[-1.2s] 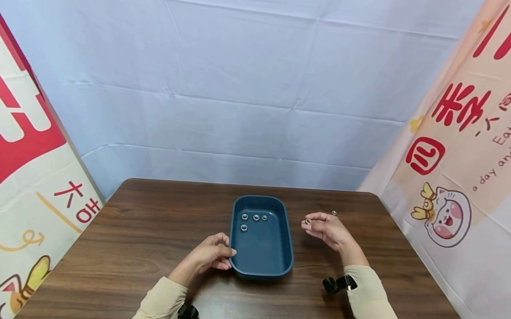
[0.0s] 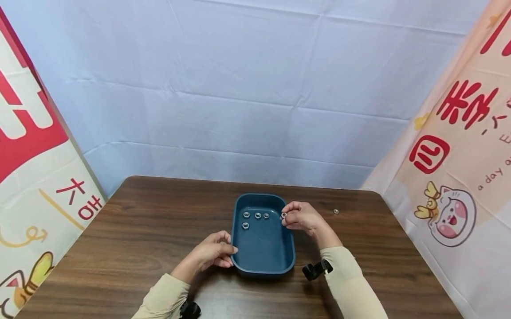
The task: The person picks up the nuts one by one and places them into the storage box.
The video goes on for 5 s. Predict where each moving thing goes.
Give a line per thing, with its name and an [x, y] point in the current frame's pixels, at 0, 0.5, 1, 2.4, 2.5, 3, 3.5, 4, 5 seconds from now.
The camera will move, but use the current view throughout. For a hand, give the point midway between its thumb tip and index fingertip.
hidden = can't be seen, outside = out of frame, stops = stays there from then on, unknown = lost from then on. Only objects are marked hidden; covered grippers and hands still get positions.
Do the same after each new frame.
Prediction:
small silver hex nut: [283, 215] [275, 214] [266, 215] [259, 225] stops
right hand: [289, 216] [280, 215] [271, 217] [266, 227] [267, 227] [267, 223] [260, 227] [265, 230] [291, 231]

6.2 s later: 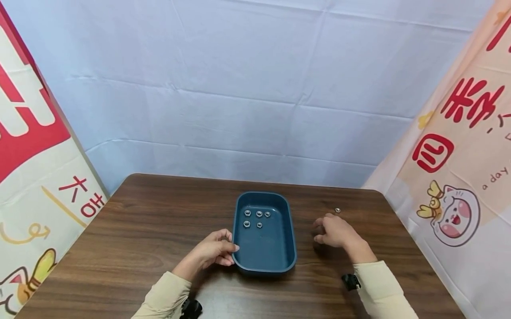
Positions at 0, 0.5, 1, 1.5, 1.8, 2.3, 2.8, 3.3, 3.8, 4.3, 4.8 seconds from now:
right hand: [320, 233] [328, 229] [336, 226] [344, 221] [349, 216] [349, 214] [345, 212] [342, 211] [341, 213] [345, 214] [338, 213]

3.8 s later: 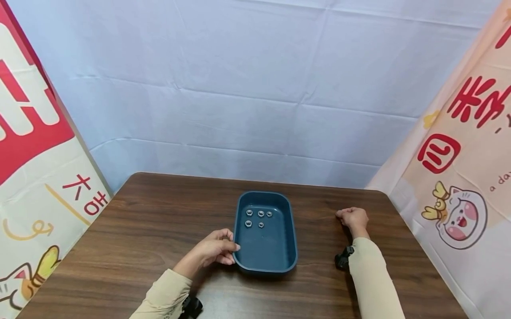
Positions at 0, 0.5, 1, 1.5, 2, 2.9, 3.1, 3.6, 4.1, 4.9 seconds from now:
small silver hex nut: [340, 213] [340, 216] [337, 215] [335, 214] [329, 217] [312, 216] [308, 216] [298, 214] [288, 212] [269, 214]
right hand: [344, 214] [348, 215] [341, 214] [340, 214] [336, 218] [315, 217] [313, 218] [303, 215] [294, 214] [276, 216]

